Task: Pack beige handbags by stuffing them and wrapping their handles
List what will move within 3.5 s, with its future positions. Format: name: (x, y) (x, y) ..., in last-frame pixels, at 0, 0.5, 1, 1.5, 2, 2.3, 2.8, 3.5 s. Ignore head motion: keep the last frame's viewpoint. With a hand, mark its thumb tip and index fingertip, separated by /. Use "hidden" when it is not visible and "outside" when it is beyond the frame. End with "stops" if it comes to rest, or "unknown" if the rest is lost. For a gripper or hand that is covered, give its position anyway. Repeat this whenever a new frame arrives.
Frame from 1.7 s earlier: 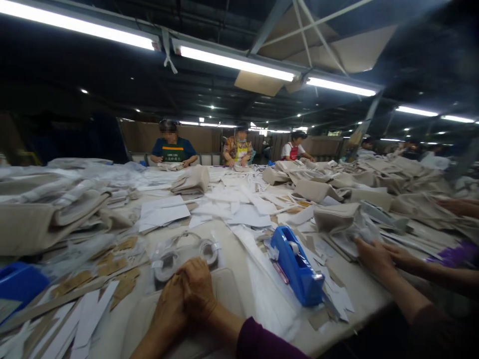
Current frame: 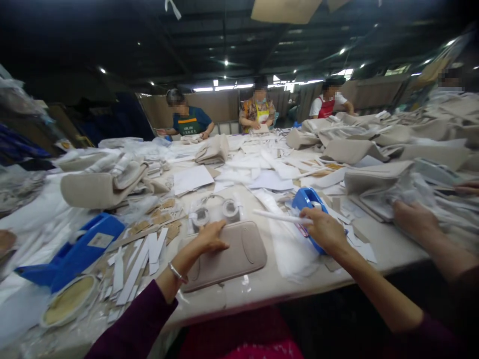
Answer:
white foam strip: (283, 217) (273, 222) (274, 227) (262, 224) hidden hidden hidden hidden
left hand: (227, 245)/(226, 231) (228, 246)/(226, 230) (228, 247)/(226, 231) (228, 246)/(226, 232) (229, 246)/(226, 231) (229, 246)/(227, 232) (222, 230)/(223, 231) (212, 204)/(219, 200)
right hand: (306, 224)/(300, 219) (299, 220)/(291, 218) (294, 226)/(287, 224) (263, 228)/(255, 225) (251, 234)/(253, 235) (253, 232)/(253, 233) (241, 231)/(228, 223) (221, 235)/(212, 233)

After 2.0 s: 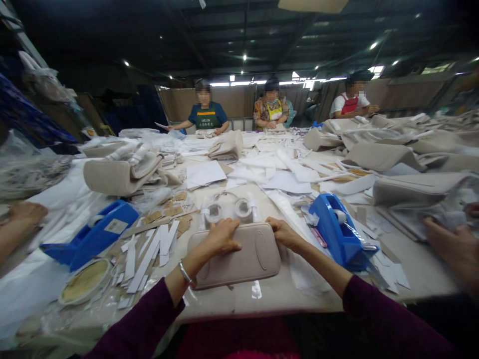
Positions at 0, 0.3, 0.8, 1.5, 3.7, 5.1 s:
beige handbag with coiled straps: (234, 247) (234, 249) (231, 248) (235, 246) (237, 237) (236, 239)
left hand: (241, 248)/(239, 232) (241, 248)/(239, 233) (235, 230)/(235, 231) (226, 202)/(233, 199) (229, 204)/(234, 202) (222, 193)/(224, 192)
right hand: (266, 238)/(267, 239) (269, 236)/(268, 237) (256, 233)/(242, 224) (233, 235)/(224, 232) (194, 163)/(198, 165) (239, 192)/(233, 193)

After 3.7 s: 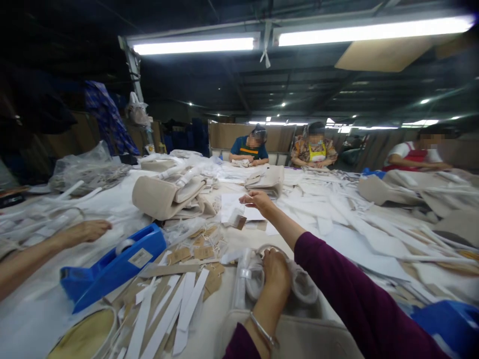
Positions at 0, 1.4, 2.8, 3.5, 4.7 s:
beige handbag with coiled straps: (288, 329) (293, 340) (293, 343) (294, 343) (296, 346)
left hand: (277, 263)/(282, 260) (272, 245)/(275, 245) (269, 238)/(268, 239) (270, 238)/(268, 239) (267, 237)/(265, 236)
right hand: (243, 198)/(246, 200) (292, 248)/(282, 246) (279, 246)/(275, 243) (278, 246)/(276, 244) (282, 250)/(277, 248)

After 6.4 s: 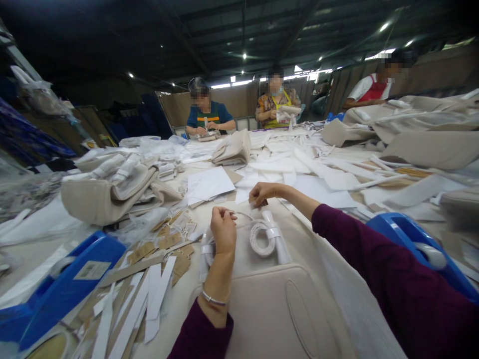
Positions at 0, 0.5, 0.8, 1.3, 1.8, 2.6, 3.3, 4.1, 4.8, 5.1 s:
brown hang tag with string: (256, 202) (256, 195) (248, 184) (243, 211) (231, 222) (232, 219) (238, 208) (239, 204) (232, 216) (228, 214)
left hand: (228, 212)/(229, 212) (236, 210)/(231, 209) (235, 205)/(234, 203) (226, 204)/(225, 207) (222, 203)/(219, 207) (221, 203)/(217, 207) unknown
right hand: (256, 208)/(255, 205) (256, 201)/(255, 194) (247, 189)/(250, 183) (239, 200)/(241, 206) (241, 221)/(236, 207) (244, 232)/(228, 210) (250, 214)/(240, 205) (245, 214)/(239, 202) (237, 221)/(238, 213) (219, 234)/(224, 206)

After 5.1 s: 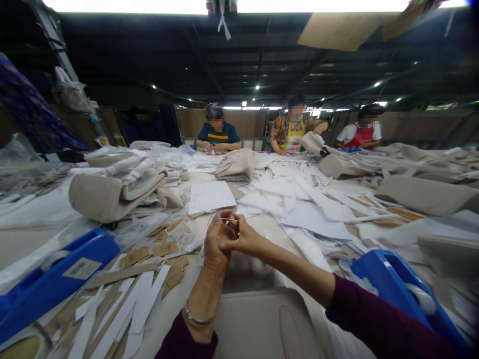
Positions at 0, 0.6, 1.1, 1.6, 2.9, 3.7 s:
brown hang tag with string: (233, 228) (233, 222) (257, 236) (255, 214) (251, 230) (249, 223)
left hand: (222, 217)/(228, 214) (220, 216)/(220, 215) (224, 218)/(221, 214) (227, 218)/(221, 207) (240, 236)/(236, 232) (240, 224)/(232, 222)
right hand: (222, 246)/(229, 220) (233, 231)/(227, 224) (257, 223)/(252, 225) (242, 207)/(251, 216) (248, 236)/(243, 238) (252, 227)/(245, 223)

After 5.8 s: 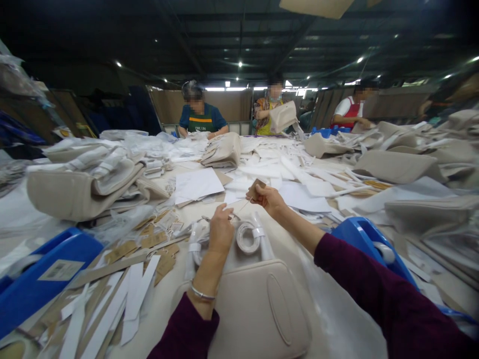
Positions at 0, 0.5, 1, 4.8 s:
beige handbag with coiled straps: (241, 292) (235, 281) (239, 286) hidden
left hand: (223, 221)/(233, 212) (228, 224)/(231, 225) (234, 225)/(233, 225) unknown
right hand: (253, 187)/(249, 191) outside (367, 341)/(357, 351) unknown

